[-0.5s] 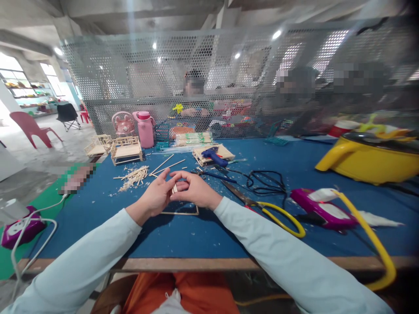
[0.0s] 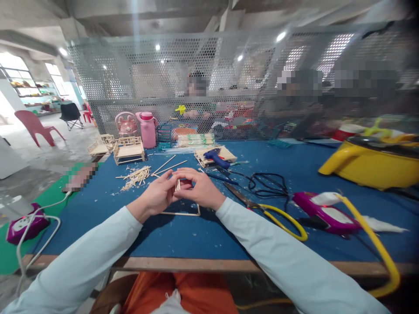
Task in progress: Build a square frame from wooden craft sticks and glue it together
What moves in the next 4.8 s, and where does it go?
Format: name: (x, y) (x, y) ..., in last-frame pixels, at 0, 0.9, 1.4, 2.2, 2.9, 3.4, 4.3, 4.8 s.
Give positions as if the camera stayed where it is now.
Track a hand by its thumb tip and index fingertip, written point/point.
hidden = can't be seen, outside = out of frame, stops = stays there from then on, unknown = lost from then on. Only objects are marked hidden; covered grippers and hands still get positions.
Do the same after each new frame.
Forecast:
left hand: (179, 175)/(180, 168) (184, 179)/(183, 182) (186, 181)/(187, 182) (117, 171)/(117, 177) unknown
right hand: (176, 193)/(173, 181) (180, 190)/(174, 175) (188, 189)/(178, 165) (191, 176)/(184, 169) (186, 180)/(178, 174) (185, 181)/(177, 175) (184, 184)/(175, 180) (162, 178)/(153, 165)

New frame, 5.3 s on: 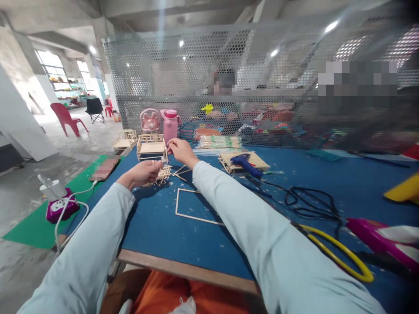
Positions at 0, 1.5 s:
right hand: (169, 148)/(163, 151) (164, 158)/(161, 158)

